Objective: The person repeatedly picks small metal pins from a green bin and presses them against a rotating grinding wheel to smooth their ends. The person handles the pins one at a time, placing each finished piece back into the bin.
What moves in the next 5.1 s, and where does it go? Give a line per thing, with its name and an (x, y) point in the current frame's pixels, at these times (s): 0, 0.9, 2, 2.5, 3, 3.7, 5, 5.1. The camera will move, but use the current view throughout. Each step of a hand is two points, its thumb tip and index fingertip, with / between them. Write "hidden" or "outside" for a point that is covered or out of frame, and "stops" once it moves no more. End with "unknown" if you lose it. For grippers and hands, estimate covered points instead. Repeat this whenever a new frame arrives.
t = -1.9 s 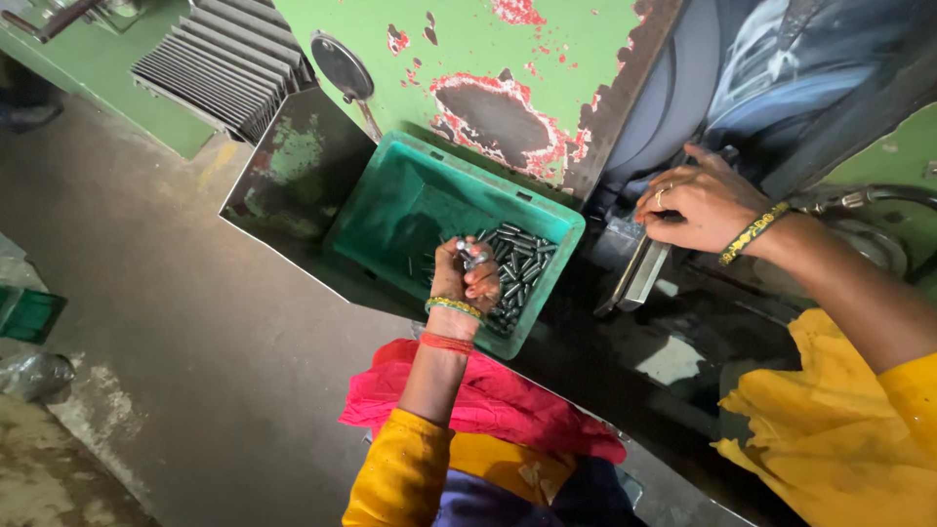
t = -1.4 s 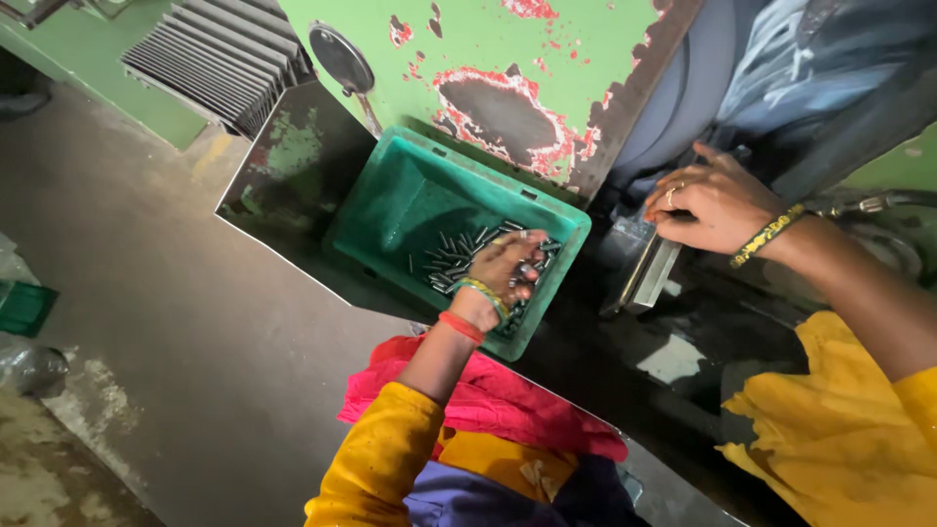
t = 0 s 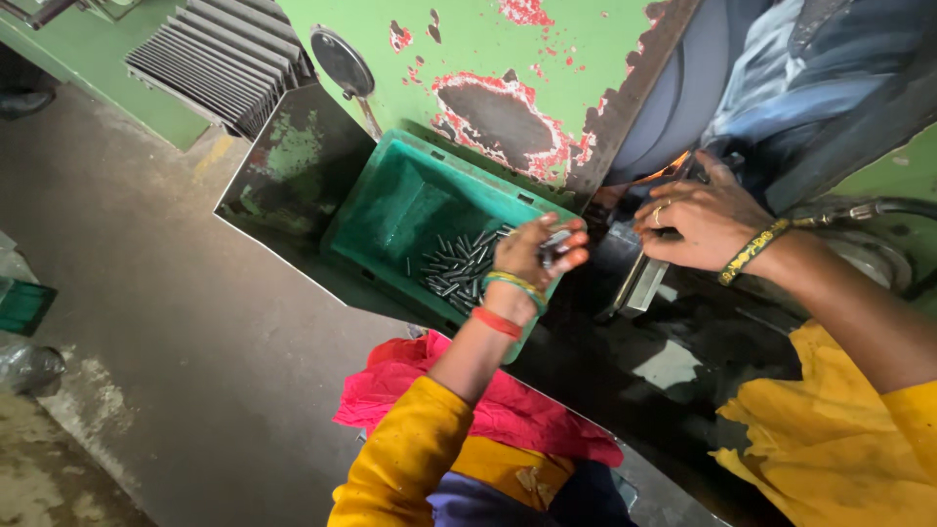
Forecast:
handful of small metal pins: (553, 246) (588, 263) (584, 273) (599, 275) (619, 263) (575, 278) (584, 267) (577, 269)
left hand: (546, 226)/(553, 222) (610, 268)/(610, 250) (607, 268)/(612, 265) (602, 278)/(609, 265) (616, 264)/(631, 252) (581, 281)/(588, 257) (578, 257)/(593, 239) (571, 254)/(585, 245)
right hand: (647, 248)/(647, 234) (649, 240)/(648, 230) (647, 252)/(644, 235) (652, 245)/(649, 236) (638, 268)/(641, 236) (649, 246)/(648, 233) stops

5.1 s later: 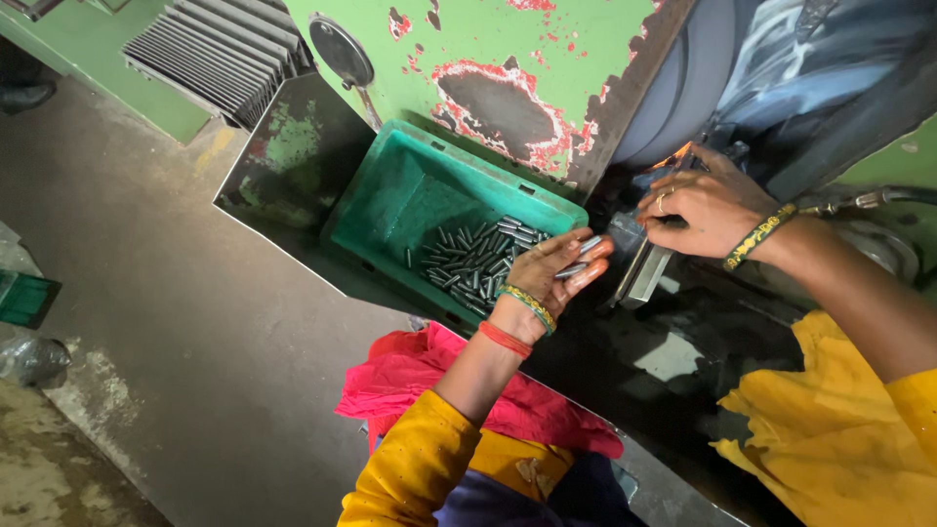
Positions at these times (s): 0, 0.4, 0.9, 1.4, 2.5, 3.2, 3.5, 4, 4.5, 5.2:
handful of small metal pins: (580, 258) (614, 272) (621, 244) (592, 247) (635, 249) hidden hidden hidden hidden hidden
handful of small metal pins: hidden hidden hidden hidden hidden hidden hidden hidden (483, 256) (512, 232)
left hand: (573, 243)/(588, 233) (615, 269)/(612, 263) (629, 241)/(631, 244) (579, 241)/(589, 217) (635, 259)/(628, 229) (517, 269)/(489, 256) (520, 290)/(478, 252) (506, 283)/(486, 258) (497, 275)/(492, 252) (530, 227)/(526, 229)

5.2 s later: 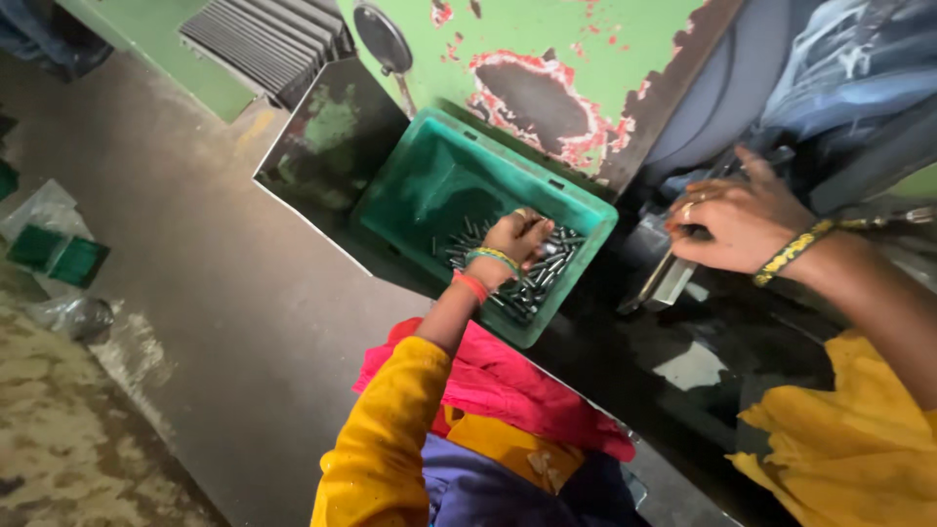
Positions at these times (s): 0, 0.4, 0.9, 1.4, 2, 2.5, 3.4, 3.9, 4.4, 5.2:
handful of small metal pins: (533, 231) (574, 257) (636, 270) (642, 262) (638, 259) (619, 251) (631, 271) (639, 257) (614, 257) (647, 261)
left hand: (551, 228)/(547, 229) (579, 233)/(593, 234) (657, 263)/(649, 262) (644, 258)/(653, 249) (636, 253)/(659, 249) (622, 261)/(622, 238) (627, 280)/(652, 255) (636, 265)/(660, 238) (620, 275)/(628, 215) (655, 268)/(656, 238)
right hand: (678, 247)/(677, 230) (679, 243)/(681, 230) (682, 237)/(680, 224) (682, 234)/(663, 219) (658, 270)/(658, 221) (664, 264)/(667, 232) (678, 243)/(679, 229) (665, 264)/(667, 228) (675, 250)/(676, 229) (677, 239)/(673, 225)

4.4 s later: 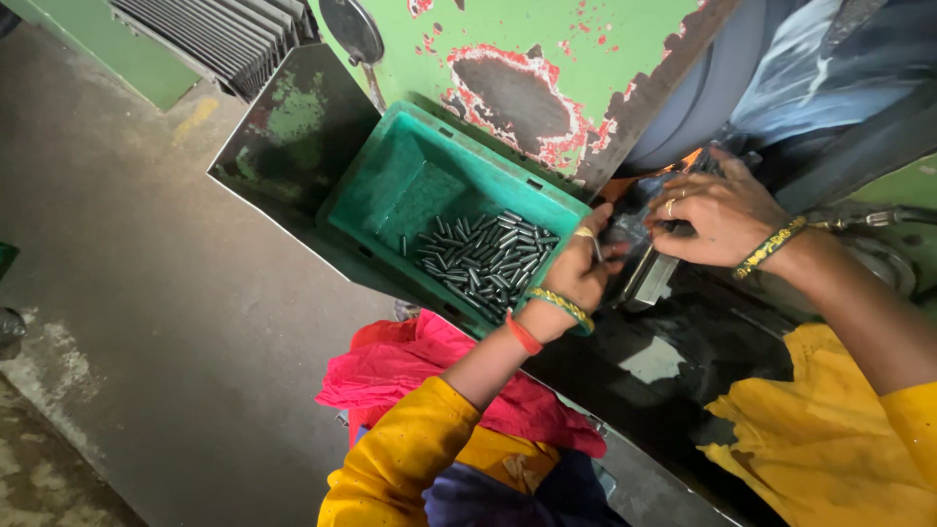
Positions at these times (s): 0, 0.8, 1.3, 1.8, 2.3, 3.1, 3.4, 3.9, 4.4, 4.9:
handful of small metal pins: (599, 250) (634, 255) hidden hidden hidden hidden hidden hidden hidden hidden
handful of small metal pins: hidden hidden hidden hidden (499, 234) (526, 256) (601, 256) (628, 239) (554, 217) (580, 257)
left hand: (604, 268)/(613, 209) (641, 262)/(643, 232) (538, 212)/(525, 203) (536, 265)/(507, 218) (504, 238)/(504, 223) (524, 236)/(538, 226) (627, 248)/(616, 241) (645, 243)/(638, 226) (537, 200)/(559, 199) (577, 247)/(589, 236)

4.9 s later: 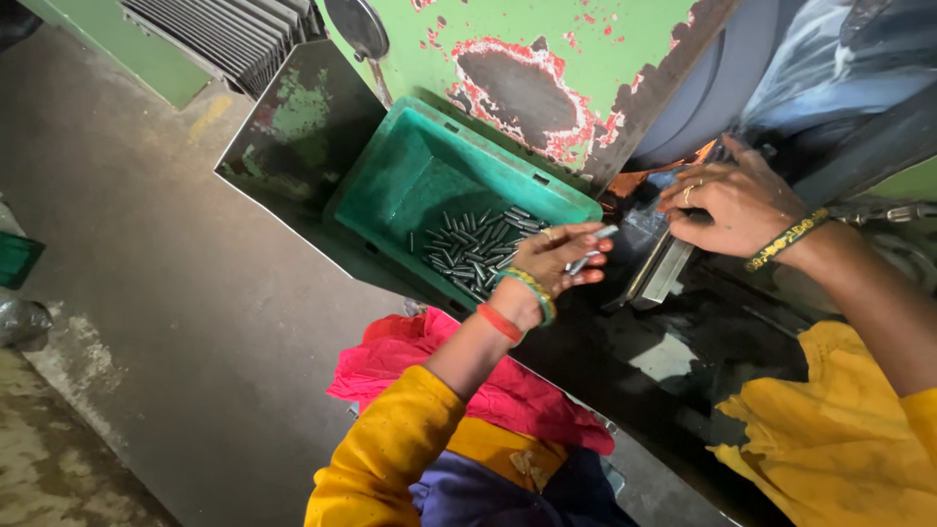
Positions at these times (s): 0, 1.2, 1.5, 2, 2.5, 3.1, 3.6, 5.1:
handful of small metal pins: (590, 250) (510, 247) (553, 236) (623, 244) (623, 239) (626, 253) (643, 241) (652, 226)
left hand: (587, 240)/(599, 230) (509, 238)/(510, 222) (562, 244)/(565, 218) (647, 251)/(643, 237) (626, 249)/(635, 217) (642, 258)/(639, 241) (643, 249)/(666, 222) (647, 221)/(661, 195)
right hand: (673, 227)/(668, 211) (668, 231)/(664, 216) (672, 228)/(667, 213) (674, 226)/(668, 211) (669, 241)/(667, 217) (673, 229)/(668, 214) (662, 250)/(662, 213) (669, 249)/(669, 212)

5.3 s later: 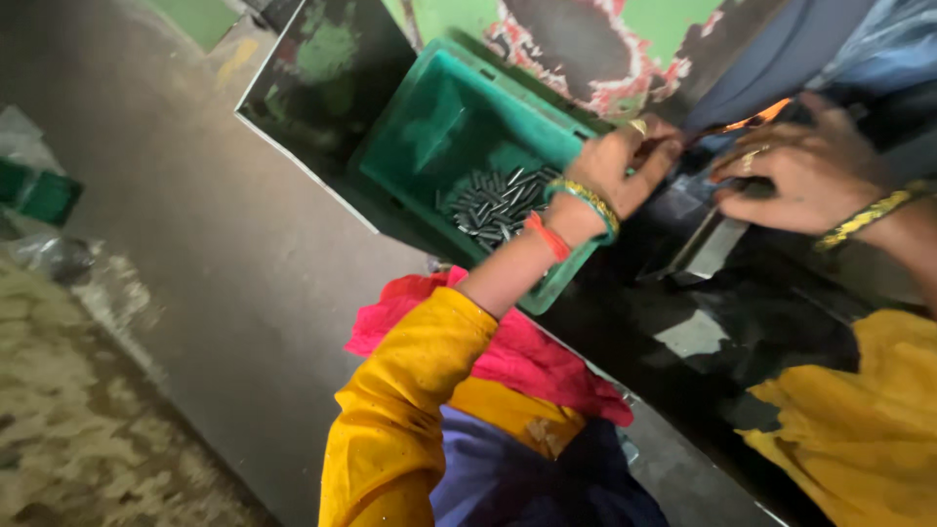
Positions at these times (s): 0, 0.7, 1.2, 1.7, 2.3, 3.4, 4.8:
handful of small metal pins: hidden hidden (532, 208) (547, 178) (610, 200) (664, 210) (690, 221)
left hand: (662, 159)/(666, 142) (527, 241)/(521, 199) (533, 230)/(533, 207) (547, 155)/(566, 145) (621, 186)/(629, 177) (670, 188)/(695, 179) (713, 193)/(716, 200)
right hand: (726, 210)/(723, 180) (735, 204)/(731, 181) (736, 201)/(734, 181) (740, 197)/(740, 178) (745, 194)/(743, 176) (736, 203)/(730, 174) (734, 198)/(726, 169)

